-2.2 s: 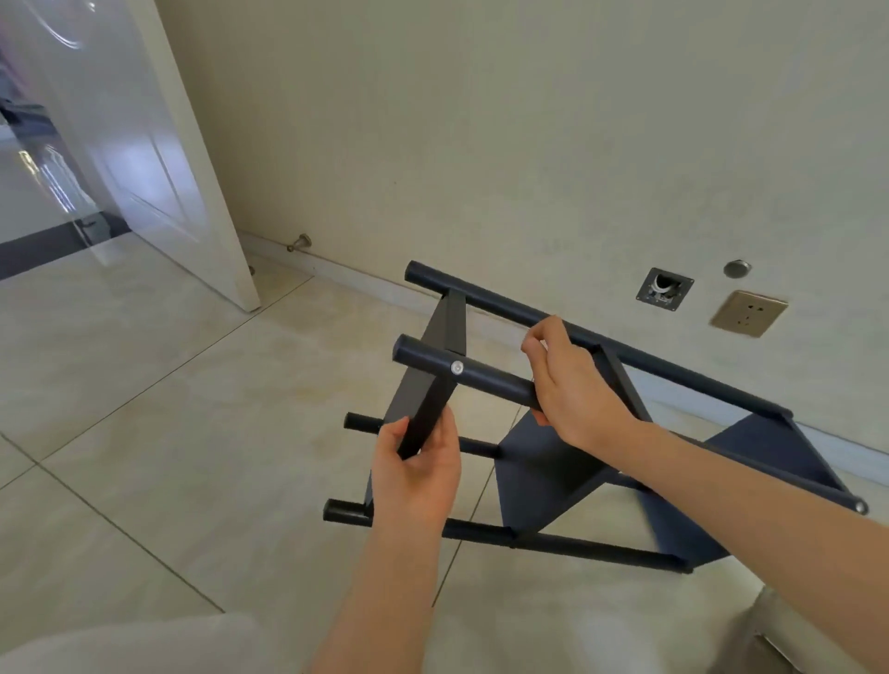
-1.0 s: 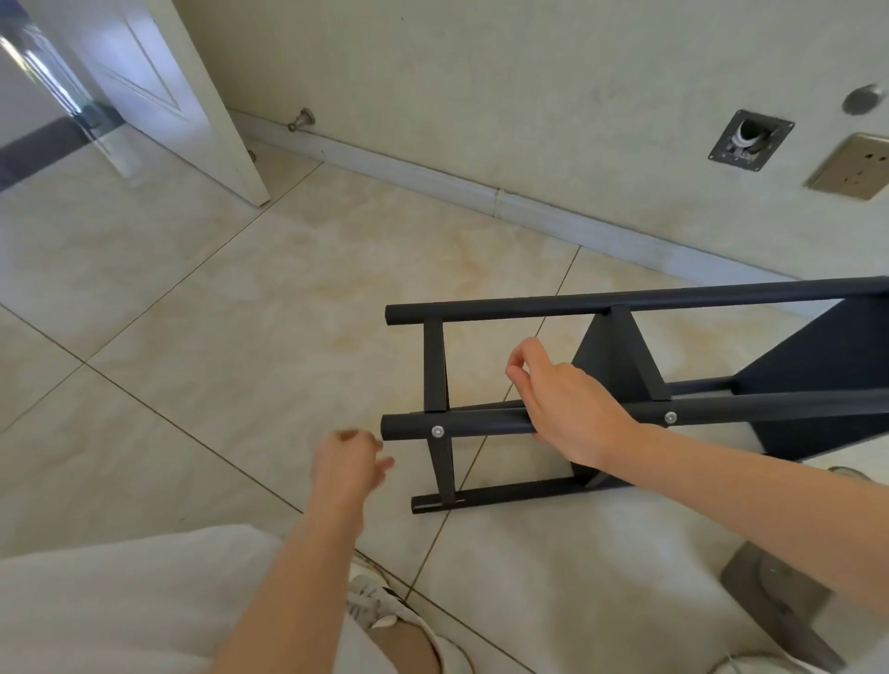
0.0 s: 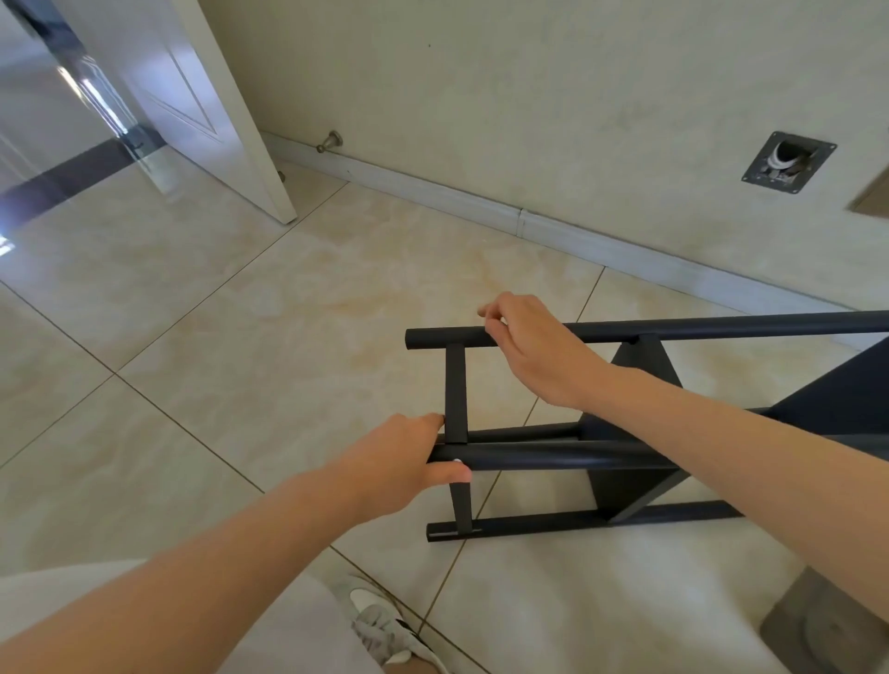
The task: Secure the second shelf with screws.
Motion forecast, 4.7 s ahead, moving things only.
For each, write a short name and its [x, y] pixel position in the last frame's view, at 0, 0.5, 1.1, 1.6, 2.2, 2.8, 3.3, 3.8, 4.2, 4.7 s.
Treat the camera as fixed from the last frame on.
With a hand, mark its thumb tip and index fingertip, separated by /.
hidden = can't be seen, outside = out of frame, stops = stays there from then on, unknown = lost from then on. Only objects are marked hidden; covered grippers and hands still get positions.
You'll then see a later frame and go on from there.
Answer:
small silver nut: [503, 320] [488, 324] [471, 330] [472, 335] [520, 412] hidden hidden hidden hidden hidden
left hand: [474, 466]/[453, 435] [472, 483]/[437, 454] [473, 514]/[465, 393] [473, 520]/[471, 403] [478, 513]/[474, 399] [476, 516]/[469, 405] [478, 521]/[475, 408] [477, 533]/[471, 415] [477, 542]/[470, 423] [470, 547]/[460, 438]
right hand: [489, 321]/[487, 335] [450, 320]/[454, 337] [451, 327]/[448, 345] [450, 335]/[450, 350] [477, 418]/[485, 424] [459, 468]/[450, 474] [456, 472]/[447, 478] [457, 486]/[449, 494] [457, 493]/[449, 500] [459, 499]/[446, 504]

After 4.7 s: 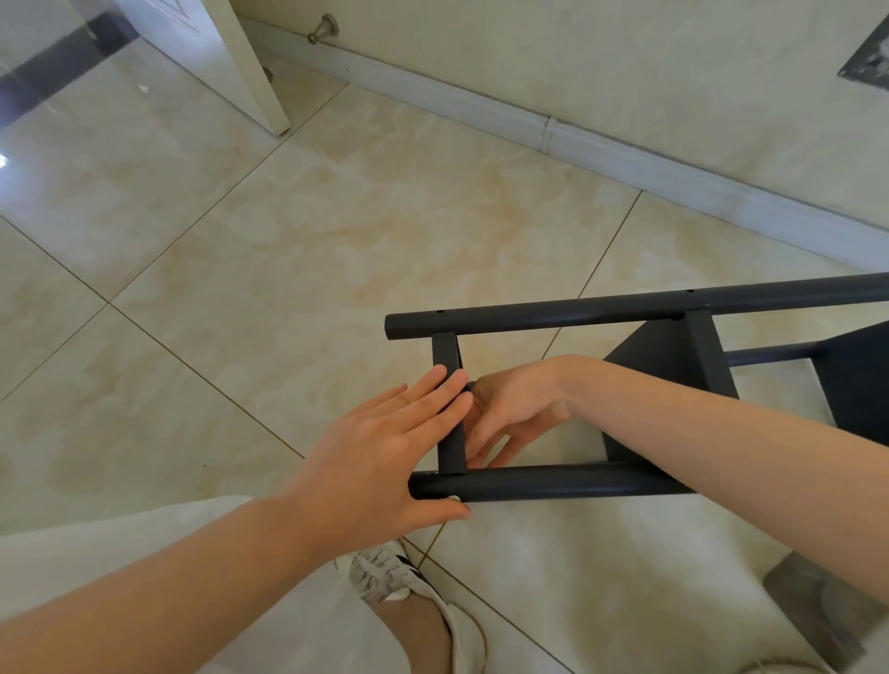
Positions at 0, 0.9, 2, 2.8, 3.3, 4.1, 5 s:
right hand: [461, 453]/[448, 455] [449, 455]/[446, 461] [460, 456]/[448, 460] [461, 458]/[452, 460] [457, 459]/[451, 467] [457, 457]/[455, 465] [457, 462]/[460, 471]

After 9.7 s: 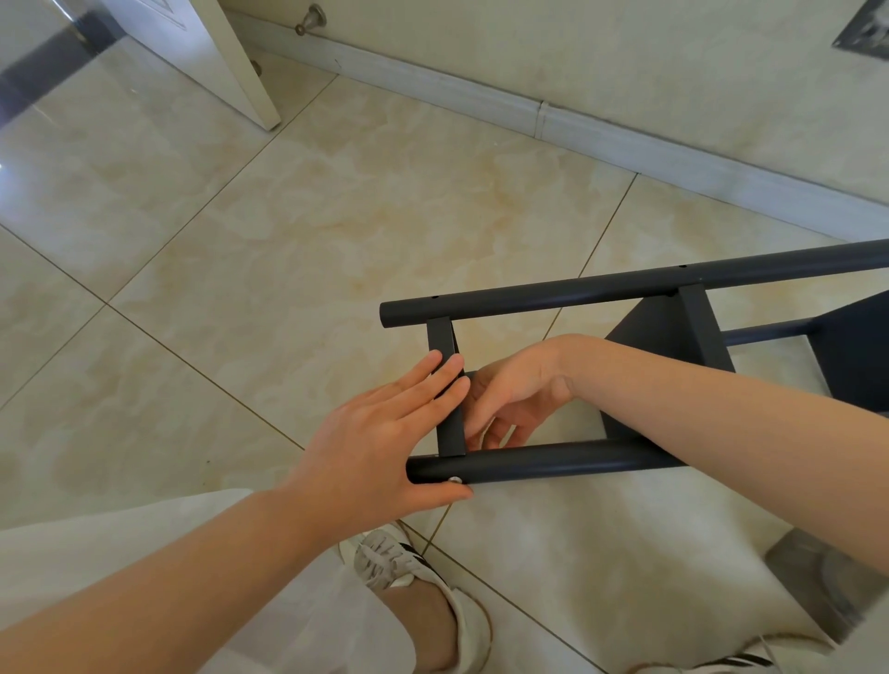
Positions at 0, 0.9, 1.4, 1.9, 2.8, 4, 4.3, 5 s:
black three-tier shelf rack: [661, 359] [662, 363] [676, 398] [684, 397] [736, 252] outside outside outside
left hand: [472, 488]/[464, 376] [475, 482]/[467, 369] [481, 478]/[472, 362] [479, 413]/[444, 409] outside/[464, 10] unknown
right hand: [460, 439]/[454, 453] [461, 436]/[447, 447] [474, 423]/[466, 441] [521, 429]/[487, 419] [619, 93]/[554, 72] outside outside outside

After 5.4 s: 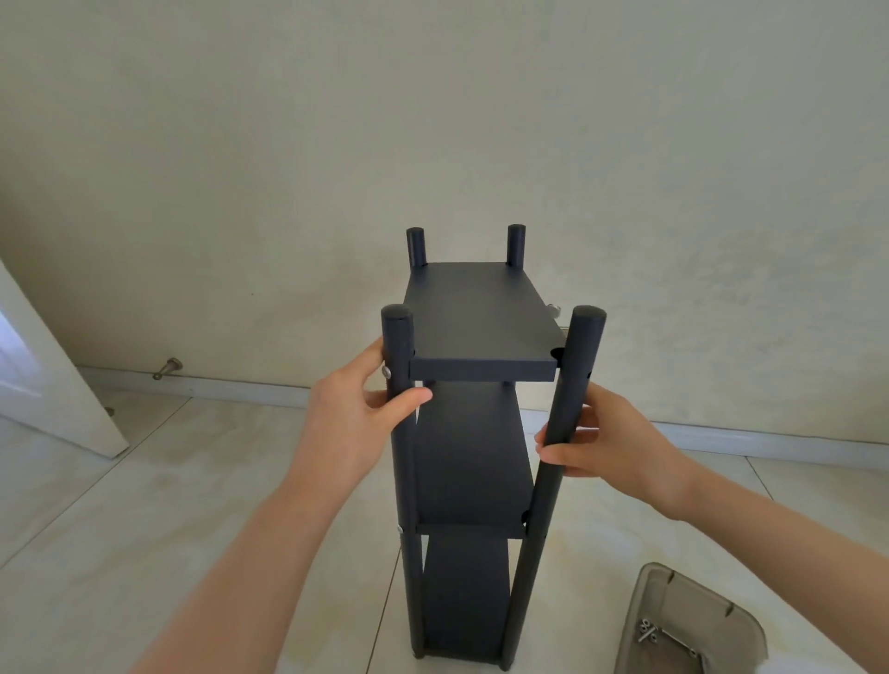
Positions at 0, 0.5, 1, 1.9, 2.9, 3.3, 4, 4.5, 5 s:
black three-tier shelf rack: [469, 459] [476, 467] [484, 475] [506, 464] [507, 459] [508, 452] stops
translucent gray plastic hardware bin: [689, 628] [689, 628] [689, 628] [689, 628] [689, 628] [707, 653] outside [614, 667] [614, 667]
left hand: [427, 389]/[416, 341] [418, 401]/[402, 423] [530, 424]/[524, 411] [561, 394]/[558, 379] [564, 409]/[558, 399] [570, 408]/[563, 397] [572, 421]/[566, 400] stops
right hand: [539, 456]/[546, 414] [544, 449]/[541, 409] [575, 353]/[553, 321] [585, 342]/[563, 329] [619, 585]/[612, 591] [604, 641]/[625, 667] outside outside outside

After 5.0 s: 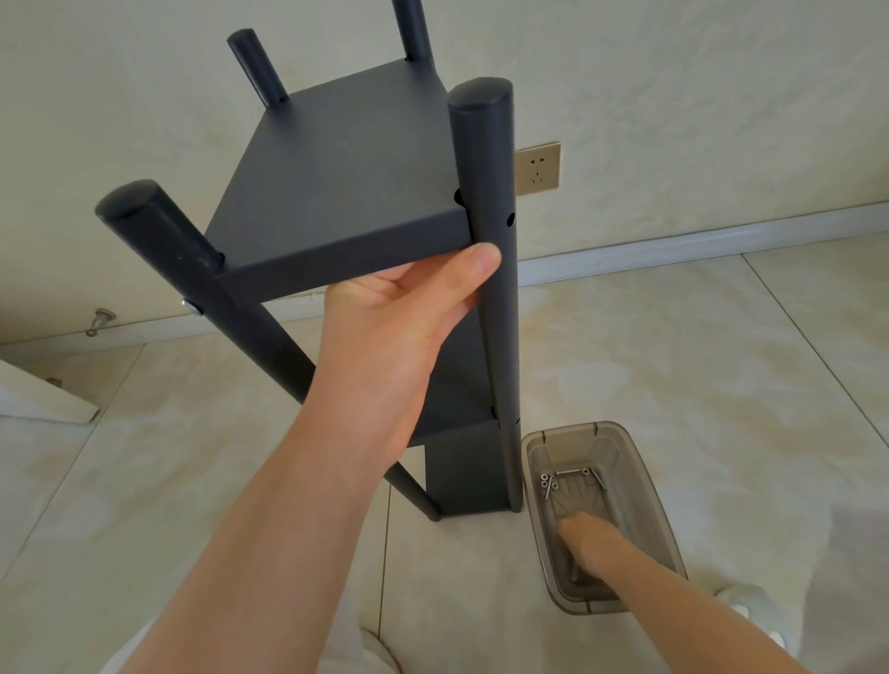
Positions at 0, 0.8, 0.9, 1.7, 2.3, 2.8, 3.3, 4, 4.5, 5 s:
black three-tier shelf rack: [414, 327] [405, 350] [414, 354] [424, 344] [415, 353] stops
silver screw: hidden [512, 439] [506, 374] [555, 223] [548, 222] [540, 222] [527, 219] [534, 217] stops
left hand: [484, 265]/[480, 237] [498, 257]/[485, 238] [499, 256]/[493, 237] [496, 257]/[493, 240] [469, 218]/[497, 201] [473, 223]/[490, 221] [471, 230]/[479, 217] [467, 223]/[472, 218] [472, 225]/[472, 215] [470, 222]/[470, 210]
right hand: [586, 551]/[577, 550] [527, 434]/[523, 440] [538, 379]/[536, 387] [579, 257]/[589, 255] [561, 255]/[571, 250] [534, 231]/[541, 221] [520, 222]/[532, 221] [514, 218]/[540, 220] [549, 207]/[546, 212] [541, 210]/[547, 226]

